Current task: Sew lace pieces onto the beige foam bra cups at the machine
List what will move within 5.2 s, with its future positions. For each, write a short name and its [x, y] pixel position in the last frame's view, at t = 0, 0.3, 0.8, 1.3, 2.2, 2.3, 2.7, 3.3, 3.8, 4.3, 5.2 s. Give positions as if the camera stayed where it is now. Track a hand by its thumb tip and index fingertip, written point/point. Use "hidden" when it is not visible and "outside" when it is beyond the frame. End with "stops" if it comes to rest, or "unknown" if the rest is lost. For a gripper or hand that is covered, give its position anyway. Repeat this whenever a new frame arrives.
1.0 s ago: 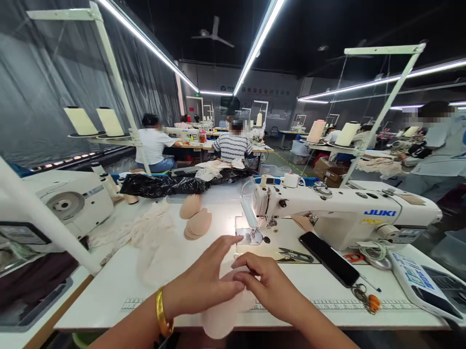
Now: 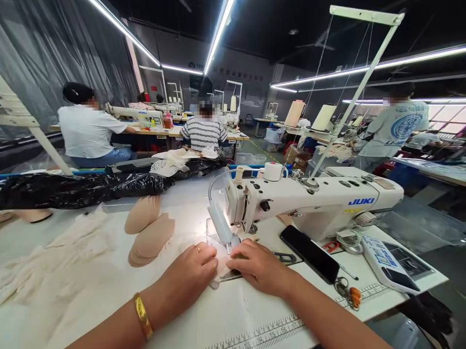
beige foam bra cup: [221, 260] [223, 259] [225, 257] [223, 250] [216, 244] [218, 258] [203, 285] [225, 338] [226, 330] [229, 327] [227, 319]
cream lace piece: [220, 269] [222, 266] [223, 265] [220, 262] [215, 251] [214, 263] [187, 287] [218, 341] [217, 331] [217, 327] [217, 322]
left hand: [210, 263]/[210, 277] [218, 263]/[218, 273] [223, 258]/[221, 268] [226, 246]/[227, 251] [211, 243]/[216, 251] [208, 254]/[216, 258] outside/[230, 348] [198, 305]/[216, 302] [206, 308]/[213, 291] [214, 309]/[220, 301] [220, 304]/[229, 287]
right hand: [239, 263]/[227, 267] [240, 264]/[227, 268] [241, 262]/[229, 267] [241, 257]/[229, 256] [237, 260]/[231, 255] [229, 267]/[228, 252] [220, 309]/[226, 276] outside/[243, 278] [240, 334]/[245, 274] [237, 339]/[248, 271] [236, 331]/[250, 269]

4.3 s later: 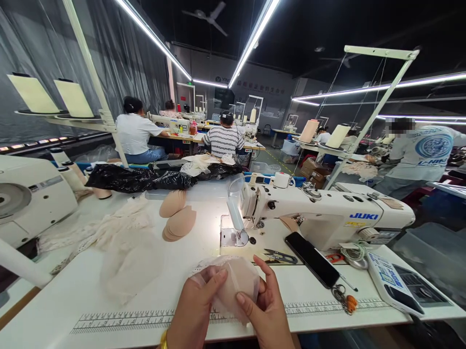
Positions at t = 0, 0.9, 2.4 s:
beige foam bra cup: [236, 285] [235, 279] [241, 254]
cream lace piece: [228, 283] [228, 279] [247, 272]
left hand: [228, 266]/[231, 267] [232, 263]/[239, 257] [228, 266]/[237, 273]
right hand: [242, 291]/[253, 256] [241, 286]/[255, 254] [251, 244]/[244, 248]

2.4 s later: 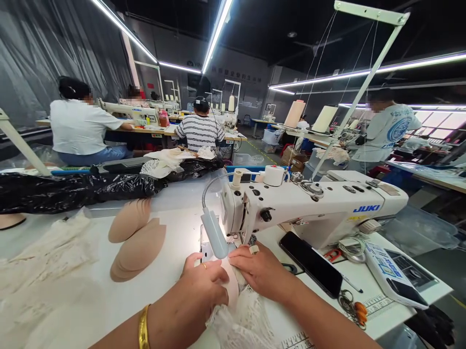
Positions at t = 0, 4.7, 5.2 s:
beige foam bra cup: [229, 282] [215, 266] [215, 268]
cream lace piece: [239, 310] [228, 274] [227, 274]
left hand: [212, 308]/[226, 317] [202, 273]/[219, 269] unknown
right hand: [241, 264]/[232, 271] [248, 252]/[242, 258] [247, 253]/[240, 255]

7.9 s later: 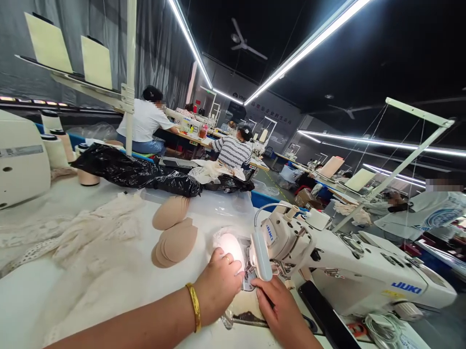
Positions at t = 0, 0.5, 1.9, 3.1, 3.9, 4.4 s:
beige foam bra cup: [229, 250] [229, 250] [213, 223] stops
cream lace piece: [226, 246] [226, 246] [208, 222] stops
cream lace piece: hidden hidden outside [201, 343] outside outside
left hand: [240, 282]/[236, 281] [238, 281]/[236, 282] outside [211, 310]/[182, 325] unknown
right hand: [261, 290]/[251, 285] [262, 289]/[252, 287] [213, 348]/[215, 308] [228, 326]/[218, 328] [235, 296]/[229, 301] [234, 298]/[232, 299]

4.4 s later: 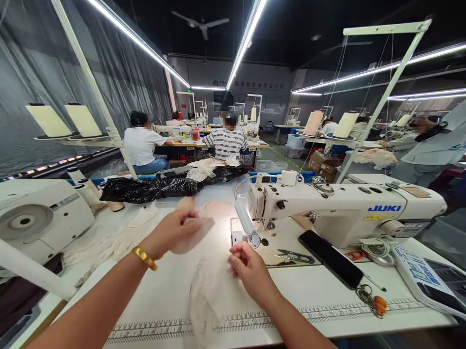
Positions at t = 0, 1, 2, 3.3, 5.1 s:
beige foam bra cup: [194, 233] [233, 259] [243, 247] [248, 247] [228, 279]
cream lace piece: [211, 294] [229, 260] [235, 262] [241, 260] [220, 280]
left hand: [206, 231]/[203, 233] [222, 276]/[228, 277] [235, 248]/[237, 260] [246, 250]/[249, 254] unknown
right hand: [229, 253]/[232, 255] [247, 259]/[242, 267] [257, 251]/[249, 257] [264, 253]/[255, 252] [239, 279]/[243, 254]

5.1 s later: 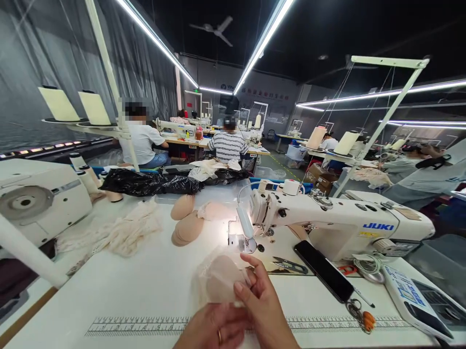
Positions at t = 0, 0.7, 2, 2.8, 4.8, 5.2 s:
beige foam bra cup: [225, 279] [235, 299] [250, 273] [246, 257] [237, 237] [234, 231]
cream lace piece: [217, 280] [229, 300] [252, 287] [251, 282] [250, 257] [251, 252]
right hand: [237, 280]/[240, 256] [254, 309]/[259, 280] [256, 276]/[254, 272] [262, 252]/[254, 254] [266, 251]/[256, 249] [268, 245]/[260, 242]

